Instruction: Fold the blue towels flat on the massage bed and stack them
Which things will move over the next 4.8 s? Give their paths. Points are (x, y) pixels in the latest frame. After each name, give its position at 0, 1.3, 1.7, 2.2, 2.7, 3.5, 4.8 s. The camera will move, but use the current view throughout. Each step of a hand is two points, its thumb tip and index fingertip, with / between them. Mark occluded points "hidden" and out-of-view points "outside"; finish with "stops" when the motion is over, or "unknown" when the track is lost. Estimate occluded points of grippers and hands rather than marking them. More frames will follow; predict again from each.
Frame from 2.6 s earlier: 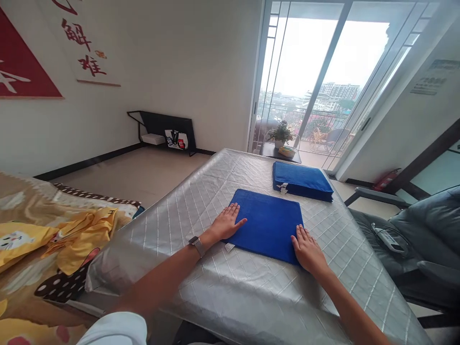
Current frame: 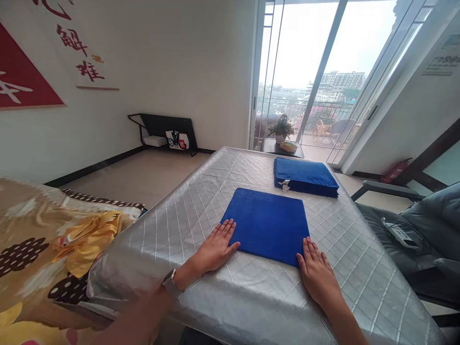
left hand: (240, 243)/(237, 223) (301, 238)/(296, 220) (272, 222)/(266, 208) (249, 212)/(242, 201) (248, 212)/(241, 201) (297, 216)/(291, 205) (253, 196)/(246, 188)
right hand: (299, 257)/(303, 241) (298, 230)/(298, 219) (298, 227)/(301, 217) (299, 225)/(300, 217) (296, 207)/(300, 200) stops

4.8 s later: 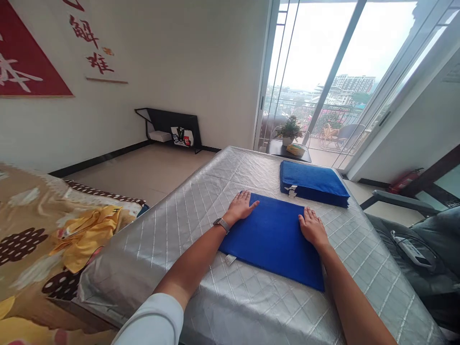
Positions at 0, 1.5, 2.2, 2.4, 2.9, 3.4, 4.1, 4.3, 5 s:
left hand: (259, 201)/(251, 192) (257, 202)/(249, 194) (257, 201)/(249, 193) (257, 202)/(248, 193) (257, 202)/(248, 193) (309, 228)/(303, 216) (255, 209)/(248, 199) (256, 210)/(248, 199) (269, 219)/(265, 206)
right hand: (301, 216)/(306, 208) (301, 216)/(305, 209) (301, 217)/(307, 210) (300, 221)/(306, 213) (301, 225)/(306, 216) (300, 225)/(305, 216) (301, 224)/(306, 215) (302, 225)/(307, 216) (301, 234)/(306, 224)

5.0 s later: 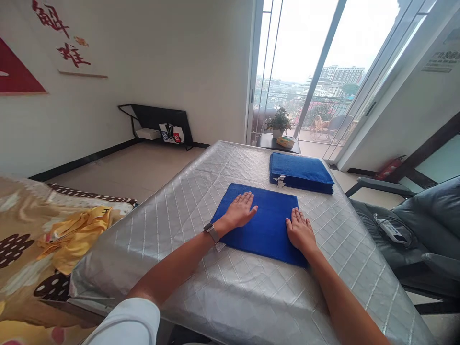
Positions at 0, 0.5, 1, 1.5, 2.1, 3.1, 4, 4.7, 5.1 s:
left hand: (257, 207)/(254, 195) (279, 222)/(275, 208) (239, 213)/(233, 200) (240, 212)/(234, 200) (239, 213)/(233, 200) (237, 214)/(233, 202) (249, 236)/(247, 218) (273, 245)/(271, 224) (267, 245)/(272, 225)
right hand: (288, 220)/(293, 210) (288, 220)/(293, 210) (289, 220)/(294, 210) (290, 235)/(295, 222) (290, 235)/(294, 223) (290, 235)/(294, 223) (289, 244)/(294, 230) (288, 250)/(294, 236) (290, 251)/(294, 237)

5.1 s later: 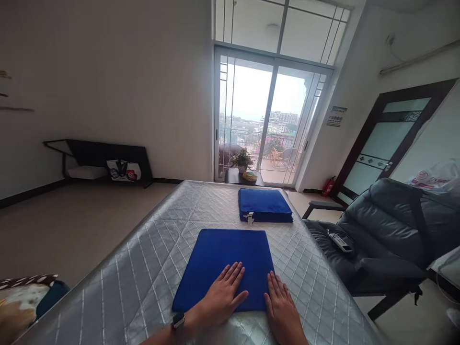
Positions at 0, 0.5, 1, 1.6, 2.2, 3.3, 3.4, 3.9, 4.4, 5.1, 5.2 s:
left hand: (244, 295)/(246, 269) (206, 298)/(203, 271) (213, 280)/(210, 258) (247, 278)/(245, 255) (210, 273)/(203, 253) (253, 247)/(246, 237) (237, 245)/(231, 235) (211, 242)/(202, 233) (269, 248)/(266, 236) (225, 237)/(220, 229) (216, 236)/(209, 229)
right hand: (265, 294)/(267, 276) (263, 296)/(266, 279) (260, 271)/(264, 256) (262, 273)/(264, 257) (260, 257)/(263, 245) (257, 244)/(261, 234) (257, 242)/(261, 233) (259, 242)/(261, 232) (260, 245)/(259, 234) (259, 242)/(261, 232) (259, 242)/(262, 233)

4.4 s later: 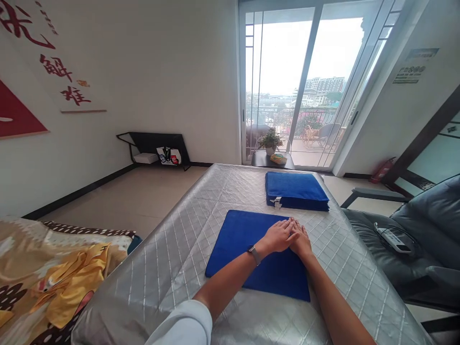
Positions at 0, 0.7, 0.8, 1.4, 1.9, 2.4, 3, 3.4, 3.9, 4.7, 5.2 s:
left hand: (298, 237)/(295, 224) (252, 220)/(247, 212) (243, 218)/(236, 210) (241, 218)/(232, 210) (241, 218)/(234, 210) (242, 218)/(233, 210) (297, 228)/(291, 219) (255, 218)/(248, 210) (242, 217)/(233, 209) (294, 227)/(287, 219) (247, 218)/(240, 209)

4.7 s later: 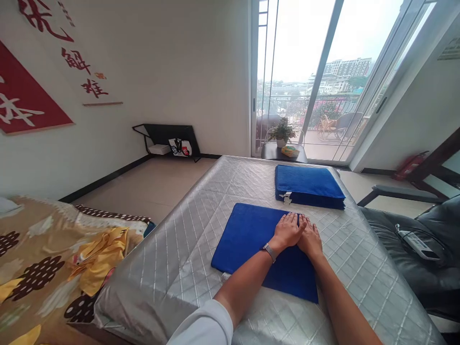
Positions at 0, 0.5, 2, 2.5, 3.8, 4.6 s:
left hand: (305, 224)/(297, 215) (255, 211)/(247, 203) (268, 230)/(260, 217) (243, 227)/(235, 214) (230, 266)/(225, 242) (279, 266)/(277, 240)
right hand: (299, 228)/(299, 216) (296, 224)/(300, 215) (296, 234)/(300, 224) (298, 246)/(301, 233) (298, 279)/(304, 260) (294, 252)/(299, 238)

